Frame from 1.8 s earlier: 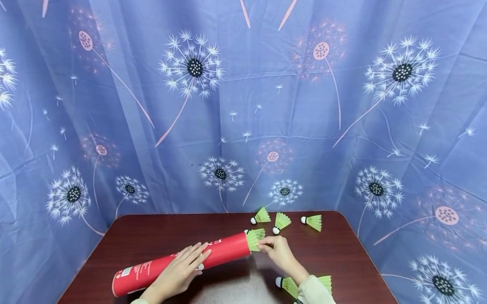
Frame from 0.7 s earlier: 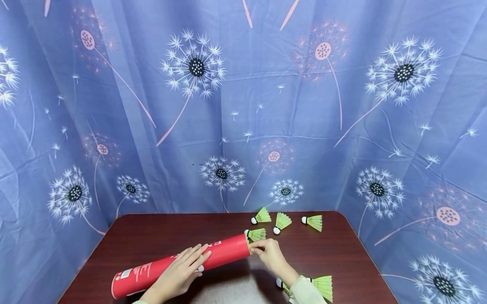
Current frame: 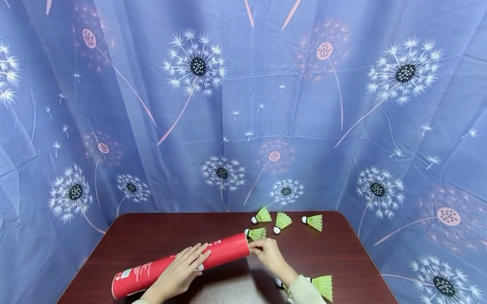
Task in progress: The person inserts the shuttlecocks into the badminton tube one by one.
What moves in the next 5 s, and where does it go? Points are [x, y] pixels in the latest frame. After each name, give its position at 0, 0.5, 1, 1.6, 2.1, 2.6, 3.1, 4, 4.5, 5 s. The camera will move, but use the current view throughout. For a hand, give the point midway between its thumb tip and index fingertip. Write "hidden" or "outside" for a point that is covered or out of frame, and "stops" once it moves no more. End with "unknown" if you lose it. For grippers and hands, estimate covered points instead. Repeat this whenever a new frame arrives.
green shuttlecock: [256, 234] [256, 234] [256, 234] [256, 235] [256, 236] [258, 235] [262, 232] [252, 241] [250, 242] [249, 244]
right hand: [249, 248] [256, 245] [267, 234] [262, 239] [262, 241] [267, 238] [273, 235] [260, 243] [256, 245] [250, 247]

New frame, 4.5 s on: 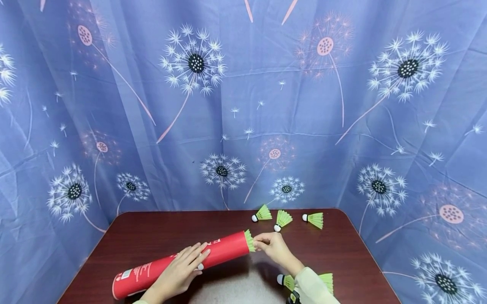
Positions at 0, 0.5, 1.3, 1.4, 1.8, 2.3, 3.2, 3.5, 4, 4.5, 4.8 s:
green shuttlecock: [326, 281] [326, 281] [326, 281] [326, 281] [326, 281] [326, 281] [326, 281] [322, 285] [325, 281] [327, 266] [318, 257]
right hand: [256, 244] [251, 246] [255, 248] [258, 247] [281, 243] [321, 248] [333, 275] [334, 281] [334, 276] [335, 263] [326, 254]

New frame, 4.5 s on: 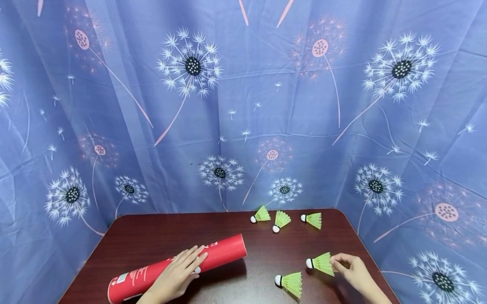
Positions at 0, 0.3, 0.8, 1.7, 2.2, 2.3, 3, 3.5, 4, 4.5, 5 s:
green shuttlecock: [321, 263] [312, 254] [286, 244] [258, 245] [253, 245] [254, 245] [252, 246] [250, 247] [248, 249] hidden hidden
right hand: [333, 263] [324, 254] [298, 242] [266, 243] [259, 248] [260, 250] [260, 249] [257, 250] [252, 252] [250, 254] [258, 254]

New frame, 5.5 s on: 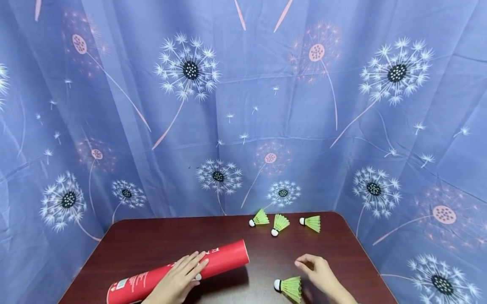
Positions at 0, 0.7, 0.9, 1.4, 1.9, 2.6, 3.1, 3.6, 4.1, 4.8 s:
green shuttlecock: [288, 288] [286, 292] [286, 293] [284, 292] [286, 292] [284, 277] [275, 256] [260, 249] [253, 251] [251, 254]
right hand: [296, 263] [305, 288] [304, 296] [299, 290] [297, 283] [295, 276] [287, 256] [271, 250] [259, 252] [257, 256]

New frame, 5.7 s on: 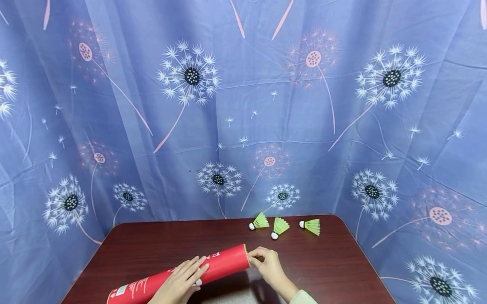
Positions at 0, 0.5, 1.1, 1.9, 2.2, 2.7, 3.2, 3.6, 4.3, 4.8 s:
right hand: [250, 259] [249, 260] [249, 261] [251, 258] [268, 240] [290, 225] [288, 229] [287, 234] [291, 238] [289, 240]

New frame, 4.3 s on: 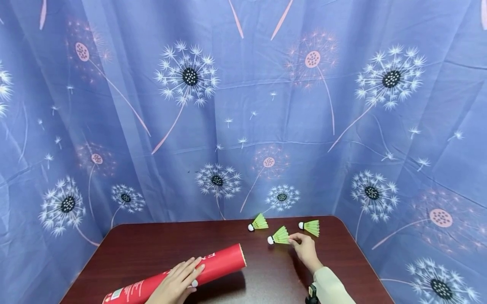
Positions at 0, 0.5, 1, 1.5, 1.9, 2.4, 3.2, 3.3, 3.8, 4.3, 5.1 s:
green shuttlecock: [279, 236] [277, 238] [268, 242] [252, 248] [248, 248] [249, 249] [245, 252] [245, 252] hidden hidden hidden
right hand: [291, 239] [289, 242] [280, 248] [263, 254] [256, 255] [255, 254] [249, 256] [249, 256] [246, 258] [250, 258] [320, 224]

